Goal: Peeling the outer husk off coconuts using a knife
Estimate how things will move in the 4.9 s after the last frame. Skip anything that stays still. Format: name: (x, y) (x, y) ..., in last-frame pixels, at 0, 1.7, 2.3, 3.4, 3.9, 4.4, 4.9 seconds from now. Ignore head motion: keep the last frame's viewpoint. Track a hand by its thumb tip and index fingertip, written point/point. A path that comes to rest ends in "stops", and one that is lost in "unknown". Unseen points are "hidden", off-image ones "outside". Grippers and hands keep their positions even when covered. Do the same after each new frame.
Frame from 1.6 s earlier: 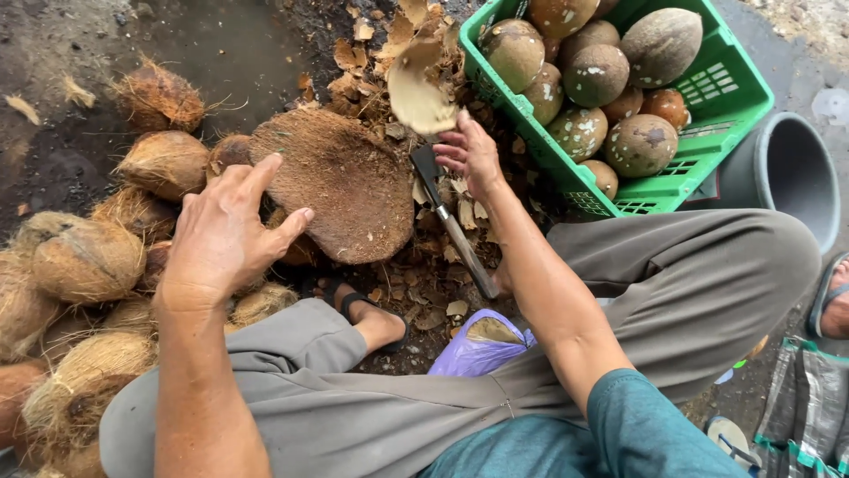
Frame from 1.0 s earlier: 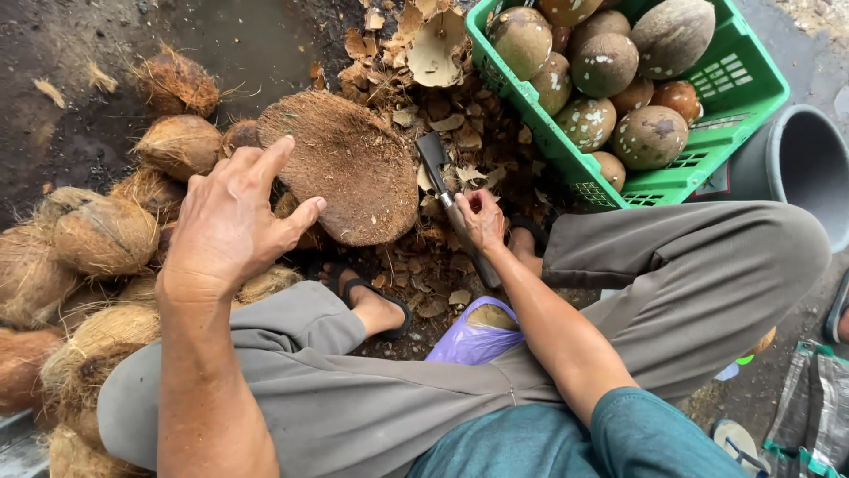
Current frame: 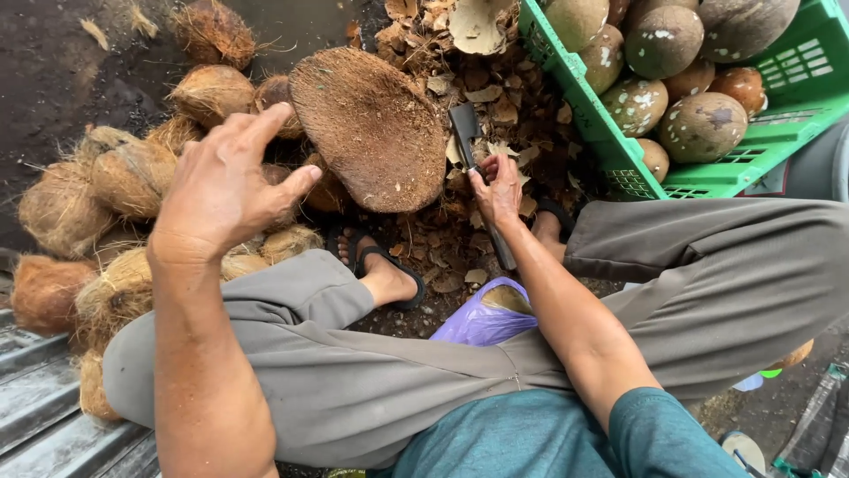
hatchet-like knife with long dark handle: (480, 183) (491, 218) (491, 218) (482, 161) (451, 158) (444, 157) (440, 156)
brown coconut with white chipped spots: hidden outside (429, 113) (382, 128) (380, 115) (376, 123) (372, 117)
left hand: (310, 173)/(282, 106) (440, 187)/(428, 112) (437, 145)/(395, 80) (421, 126)/(375, 91) (374, 85)/(370, 75) stops
right hand: (473, 171)/(485, 166) outside (464, 138)/(466, 70) (467, 162)/(469, 156) (438, 150)/(442, 157) (432, 148)/(433, 158) (429, 151)/(434, 163)

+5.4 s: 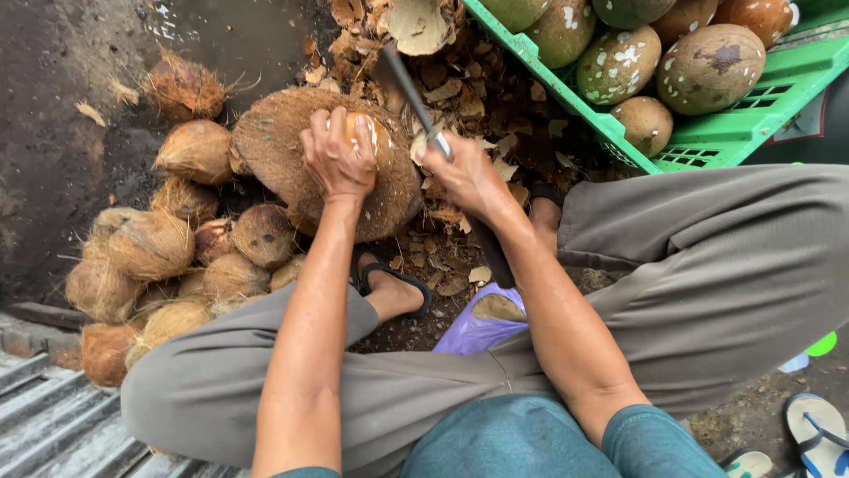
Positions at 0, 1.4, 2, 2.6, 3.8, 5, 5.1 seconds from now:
hatchet-like knife with long dark handle: (444, 151) (421, 179) (429, 187) (433, 186) (422, 191) stops
brown coconut with white chipped spots: (357, 146) (352, 158) (360, 162) (350, 159) (354, 173) stops
left hand: (363, 121)/(347, 109) (337, 124)/(319, 130) (386, 158)/(333, 137) (342, 121)/(328, 128) (357, 144)/(331, 144) (356, 147)/(328, 144) (357, 153)/(329, 149)
right hand: (429, 147)/(431, 160) (400, 172)/(408, 187) (409, 184)/(421, 194) (417, 180)/(422, 188) (407, 190)/(414, 203) (408, 204)/(424, 213) (409, 202)/(420, 213)

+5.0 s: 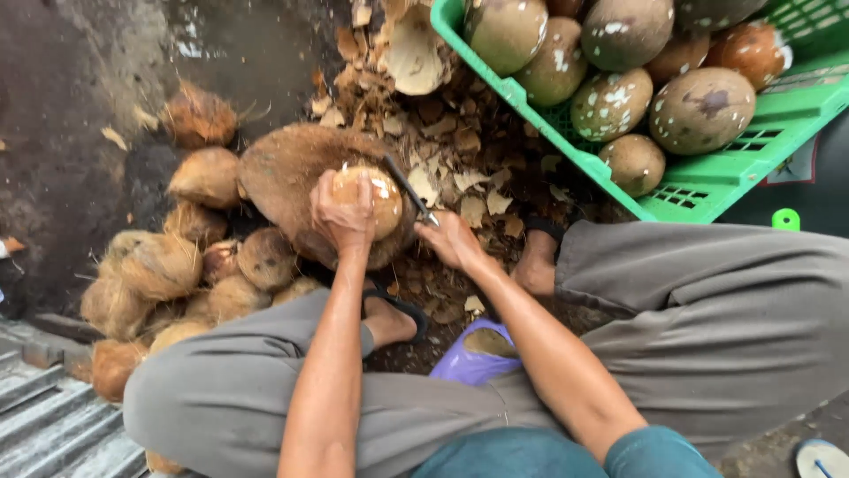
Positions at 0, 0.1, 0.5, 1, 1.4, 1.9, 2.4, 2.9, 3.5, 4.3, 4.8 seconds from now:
hatchet-like knife with long dark handle: (434, 223) (432, 220) (441, 203) (430, 211) (425, 226) (428, 218) (443, 201) (446, 197) (431, 219) (425, 229) (439, 209)
brown coconut with white chipped spots: (365, 202) (368, 202) (358, 200) (368, 200) (363, 208) (363, 195) (368, 205) (359, 206) (365, 191) (326, 221) (356, 199)
left hand: (368, 175)/(341, 171) (369, 180)/(342, 176) (344, 173)/(338, 167) (350, 179)/(340, 173) (349, 183)/(340, 177) (346, 178)/(338, 169) (399, 189)/(358, 171) (377, 199)/(349, 165) (361, 158)/(357, 160) (324, 217)/(310, 182) (358, 166)/(336, 168)
right hand: (416, 231)/(432, 239) (418, 229)/(428, 239) (422, 201)/(434, 217) (411, 209)/(424, 229) (410, 228)/(423, 242) (415, 229)/(424, 240) (425, 197)/(439, 214) (423, 192)/(439, 211) (414, 216)/(426, 232) (409, 234)/(425, 244) (419, 203)/(432, 225)

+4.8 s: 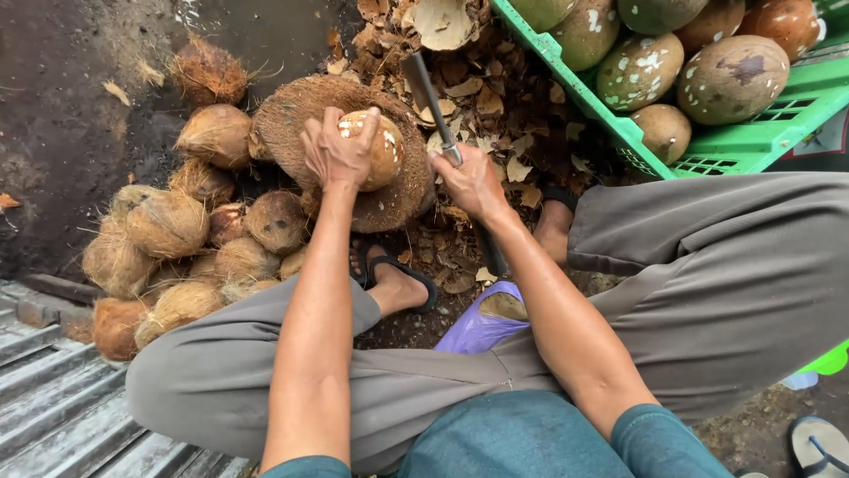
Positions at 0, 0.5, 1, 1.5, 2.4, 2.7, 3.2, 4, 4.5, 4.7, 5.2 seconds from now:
hatchet-like knife with long dark handle: (455, 158) (436, 179) (451, 165) (445, 154) (459, 149) (422, 178) (407, 196) (424, 227) (438, 199) (443, 200) (447, 186)
brown coconut with white chipped spots: (366, 149) (371, 142) (370, 133) (372, 127) (361, 183) (365, 184) (335, 196) (361, 171) (370, 158) (367, 158) (378, 159)
left hand: (371, 112)/(346, 115) (352, 95)/(342, 115) (351, 90)/(338, 111) (352, 92)/(340, 114) (357, 196)/(327, 152) (362, 164)/(341, 159) (296, 167)/(312, 170) (317, 142)/(340, 159) (337, 134)/(346, 148) (327, 137)/(339, 154) (343, 126)/(350, 137)
right hand: (435, 151)/(446, 175) (424, 172)/(436, 187) (431, 160)/(444, 179) (418, 159)/(439, 183) (442, 147)/(450, 137) (410, 181)/(409, 175) (389, 200)/(403, 201) (404, 228)/(421, 226) (420, 205)/(438, 208) (420, 203)/(439, 207) (422, 191)/(444, 199)

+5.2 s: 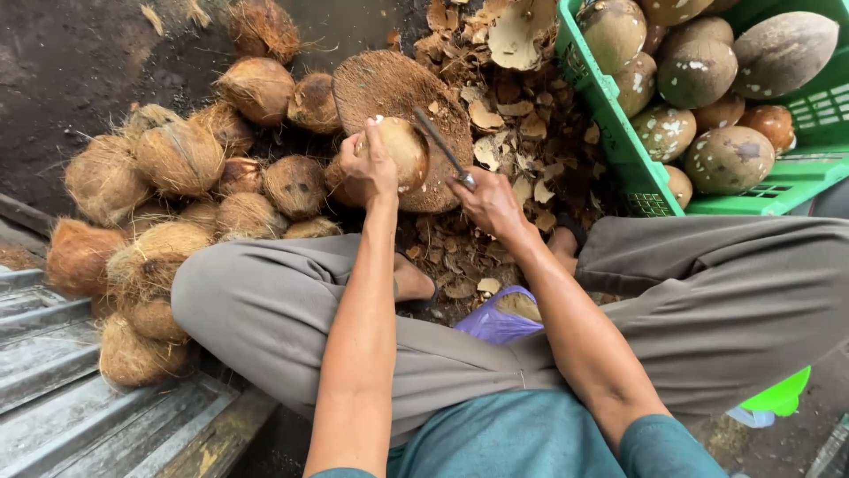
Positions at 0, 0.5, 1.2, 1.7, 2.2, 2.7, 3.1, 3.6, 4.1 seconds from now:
hatchet-like knife with long dark handle: (468, 182) (476, 189) (468, 191) (477, 178) (467, 189) (498, 169) (503, 207) stops
brown coconut with white chipped spots: (391, 154) (391, 161) (401, 175) (403, 172) (409, 168) (412, 175) (413, 156) (445, 160) (466, 149)
left hand: (369, 113)/(368, 127) (369, 119)/(376, 129) (382, 147)/(381, 152) (386, 156)/(390, 152) (382, 151)/(388, 142) (440, 162)/(403, 140) (394, 134)/(394, 114) (431, 130)/(430, 108) (450, 130)/(443, 100)
right hand: (445, 180)/(462, 194) (454, 180)/(471, 200) (448, 188)/(470, 206) (464, 183)/(472, 198) (456, 187)/(469, 201) (480, 169)/(495, 158) (473, 139)/(469, 118) (422, 210)/(476, 105) (439, 206)/(500, 105)

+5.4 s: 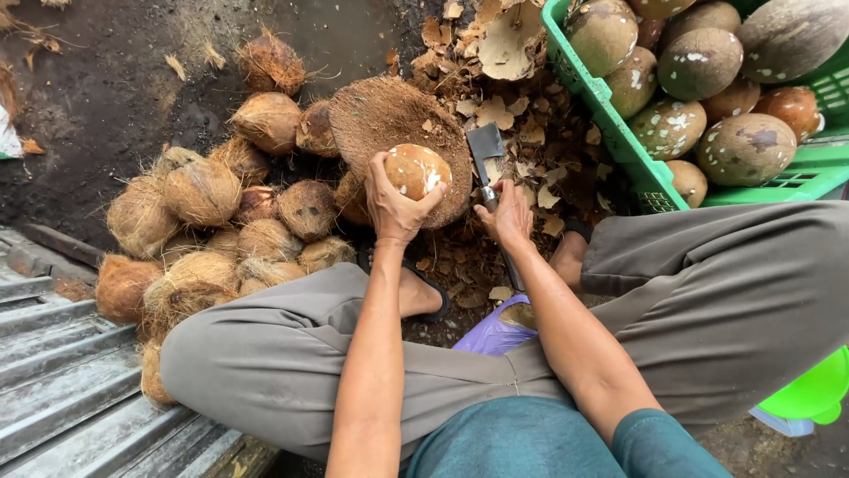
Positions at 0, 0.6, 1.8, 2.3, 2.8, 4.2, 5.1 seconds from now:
hatchet-like knife with long dark handle: (491, 199) (499, 178) (488, 172) (480, 178) (493, 185) (470, 191) (459, 193)
brown coconut with white chipped spots: (415, 178) (419, 161) (426, 143) (429, 149) (424, 161) (401, 173) (403, 169)
left hand: (446, 186)/(392, 149) (443, 187)/(402, 123) (449, 184)/(412, 121) (451, 180)/(415, 120) (451, 183)/(410, 124) (426, 190)/(381, 131) (432, 191)/(383, 130)
right hand: (478, 208)/(497, 192) (481, 182)/(492, 168) (470, 177)/(485, 191) (469, 176)/(480, 191) (467, 174)/(485, 187) (450, 185)/(463, 190) (443, 185)/(454, 198)

